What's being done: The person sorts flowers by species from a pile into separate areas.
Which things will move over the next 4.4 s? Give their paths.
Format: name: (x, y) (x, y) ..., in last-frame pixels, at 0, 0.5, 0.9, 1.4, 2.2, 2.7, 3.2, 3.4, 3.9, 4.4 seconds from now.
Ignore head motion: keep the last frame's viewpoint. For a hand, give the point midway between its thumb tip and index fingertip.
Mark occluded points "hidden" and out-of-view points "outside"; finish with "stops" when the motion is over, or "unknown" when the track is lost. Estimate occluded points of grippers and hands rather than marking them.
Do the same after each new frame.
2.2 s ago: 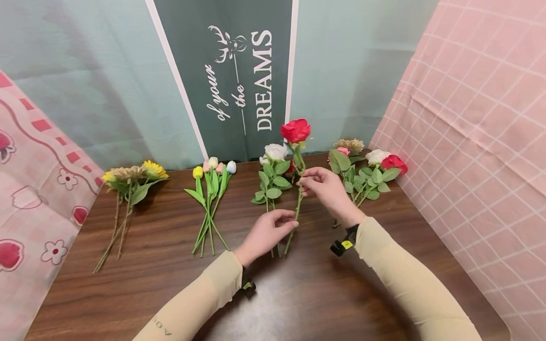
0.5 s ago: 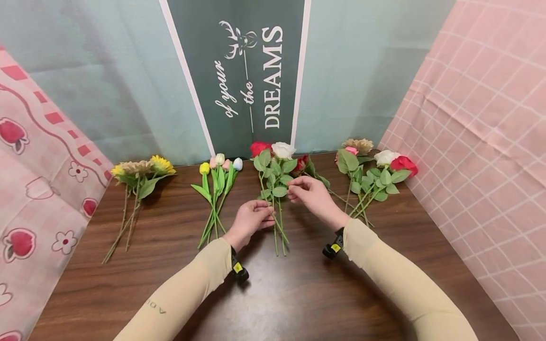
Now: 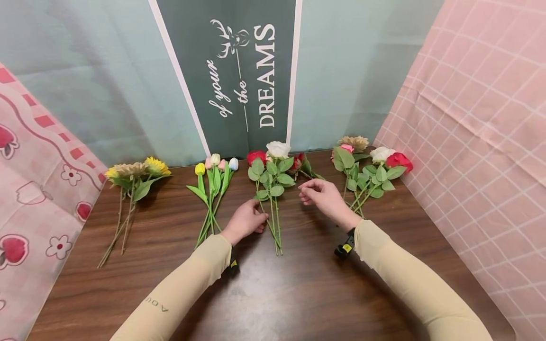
red sunflower: (318, 178) (318, 178) (318, 178) (325, 186) (332, 175) (320, 161) (275, 160) (265, 164) (228, 169) (98, 181)
left hand: (269, 209) (268, 207) (300, 207) (340, 242) (334, 239) (316, 221) (279, 205) (271, 207) (231, 211) (114, 217)
right hand: (308, 188) (339, 180) (367, 177) (340, 189) (343, 186) (325, 171) (279, 177) (268, 180) (242, 193) (233, 209)

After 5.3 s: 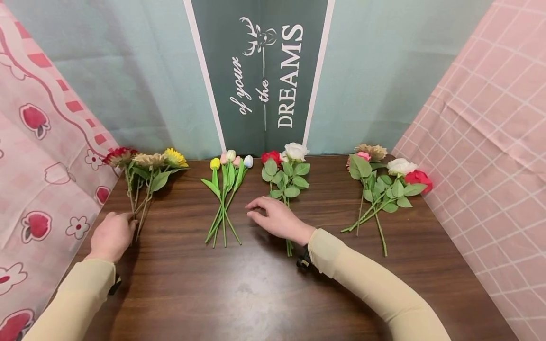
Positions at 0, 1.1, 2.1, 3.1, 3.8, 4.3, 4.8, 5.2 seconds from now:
beige sunflower: (365, 176) (365, 176) (364, 179) (372, 174) (331, 171) (323, 177) (278, 178) (156, 168)
left hand: (135, 222) (159, 199) (352, 246) (347, 235) (322, 224) (312, 235) (275, 210) (166, 197)
right hand: (252, 213) (276, 202) (371, 195) (375, 182) (330, 183) (324, 178) (285, 182) (267, 195)

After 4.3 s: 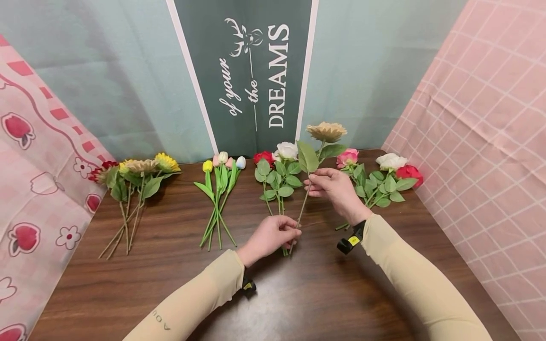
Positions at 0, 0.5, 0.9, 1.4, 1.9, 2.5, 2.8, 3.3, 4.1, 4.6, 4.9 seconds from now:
beige sunflower: (313, 174) (268, 178) (145, 172) (122, 195) stops
white rose: (378, 184) (378, 184) (378, 184) (378, 184) (378, 184) (378, 184) (378, 184) (379, 182) (350, 168) (308, 174) (294, 175)
left hand: (306, 233) (268, 210) (157, 202) (129, 221) (150, 199) (296, 220) (337, 236) (354, 246) (328, 220) (308, 215) (300, 218)
right hand: (315, 176) (277, 182) (260, 195) (261, 199) (292, 192) (373, 179) (386, 191) (383, 193) (353, 176) (312, 182) (299, 184)

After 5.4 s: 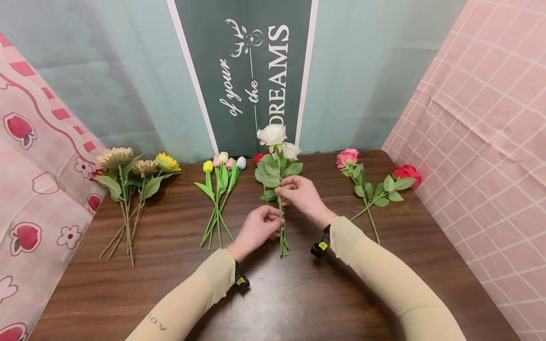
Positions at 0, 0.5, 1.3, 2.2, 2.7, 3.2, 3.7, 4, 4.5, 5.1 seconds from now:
red rose: (386, 192) (386, 192) (386, 192) (385, 193) (384, 187) (344, 171) (286, 175) (274, 171) (277, 174) (302, 181)
left hand: (287, 220) (277, 214) (288, 211) (355, 251) (352, 247) (323, 218) (296, 223) (288, 220) (287, 217) (289, 231)
right hand: (283, 188) (306, 187) (350, 188) (386, 201) (391, 189) (350, 175) (292, 178) (280, 183) (286, 190) (312, 192)

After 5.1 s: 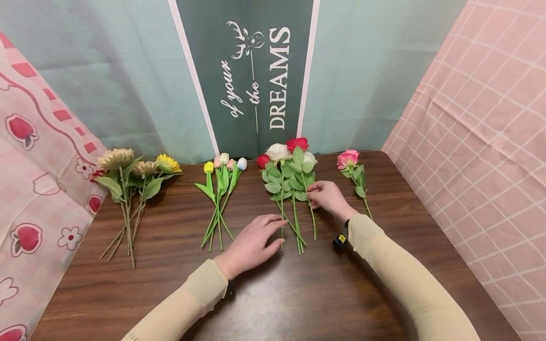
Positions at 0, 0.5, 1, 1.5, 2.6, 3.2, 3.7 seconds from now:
pink rose: (361, 189) (361, 189) (361, 189) (368, 190) (291, 167) (271, 165) (276, 168)
left hand: (291, 232) (304, 233) (348, 241) (355, 252) (297, 218) (286, 218) (287, 217)
right hand: (312, 193) (336, 187) (376, 198) (375, 201) (294, 180) (276, 186) (285, 186)

